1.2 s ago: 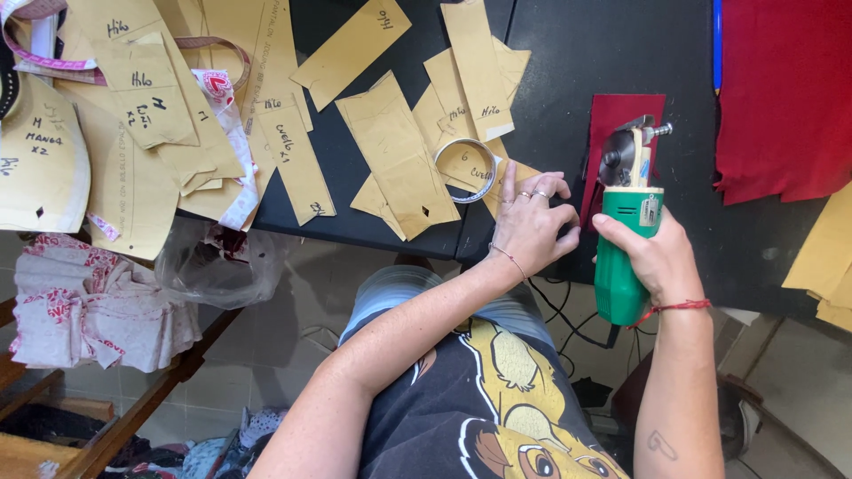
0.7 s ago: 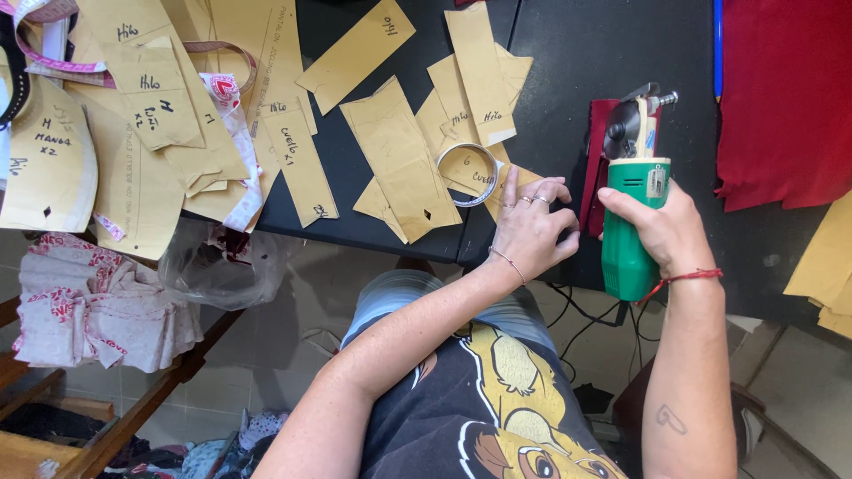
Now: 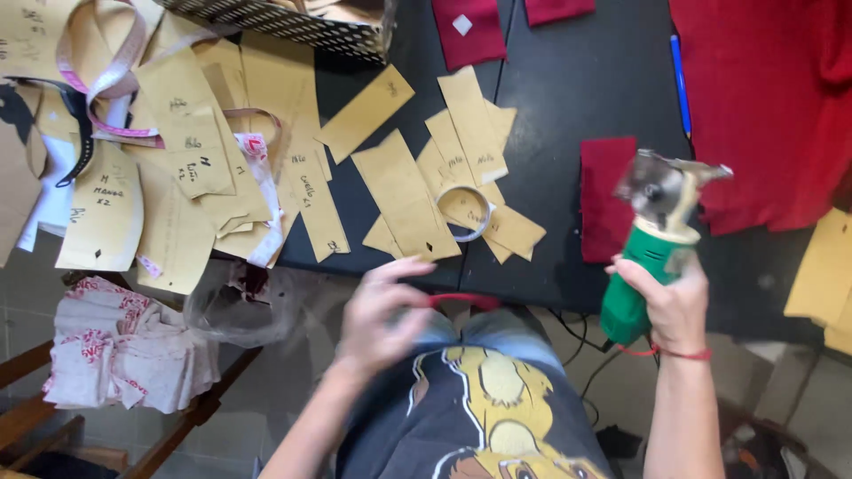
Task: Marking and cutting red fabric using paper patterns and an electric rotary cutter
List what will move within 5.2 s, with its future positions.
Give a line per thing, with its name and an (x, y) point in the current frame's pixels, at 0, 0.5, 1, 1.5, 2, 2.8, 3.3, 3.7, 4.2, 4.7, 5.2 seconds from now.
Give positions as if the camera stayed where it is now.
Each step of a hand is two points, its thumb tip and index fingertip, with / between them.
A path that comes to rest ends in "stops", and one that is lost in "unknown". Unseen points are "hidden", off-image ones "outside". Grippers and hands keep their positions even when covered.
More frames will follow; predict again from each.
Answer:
green electric rotary cutter: (652, 246) (752, 260) (811, 224) stops
red fabric rectangle: (607, 200) (607, 200) (615, 202) (628, 109) (544, 68) outside outside outside stops
left hand: (423, 306)/(424, 309) (224, 292)/(210, 290) (450, 240)/(443, 253) outside outside outside outside outside outside outside (510, 31)/(522, 17)
right hand: (616, 257)/(643, 237) (696, 273)/(779, 269) (602, 225)/(620, 221) (618, 117)/(627, 100) (550, 96)/(560, 100) outside outside outside outside outside (670, 115)/(705, 91)

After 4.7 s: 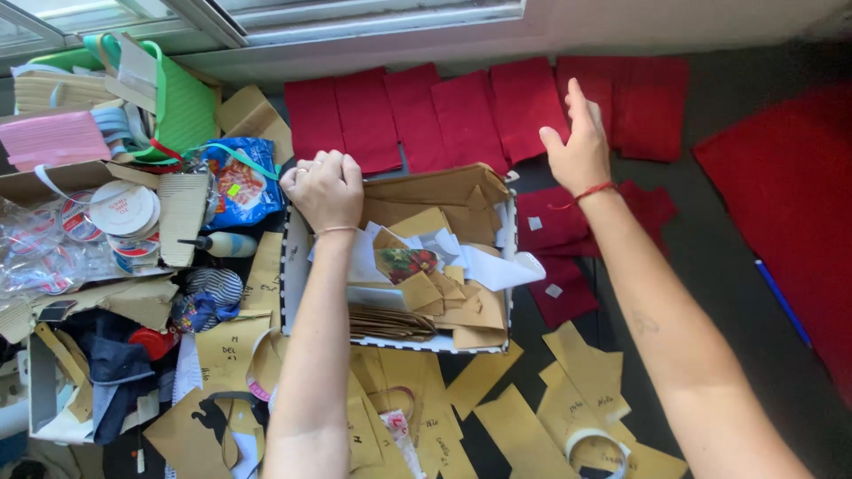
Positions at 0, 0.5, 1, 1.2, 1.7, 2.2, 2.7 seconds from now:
blue pen: (783, 302) (789, 306) outside outside outside outside outside
large red fabric sheet: (792, 206) (792, 206) (792, 206) (792, 206) outside outside outside
left hand: (345, 158)/(343, 173) (644, 406)/(656, 407) outside (848, 417)/(812, 374) outside outside/(833, 402) (828, 414)/(811, 415)
right hand: (549, 132)/(576, 83) (791, 352)/(822, 328) outside outside outside outside outside

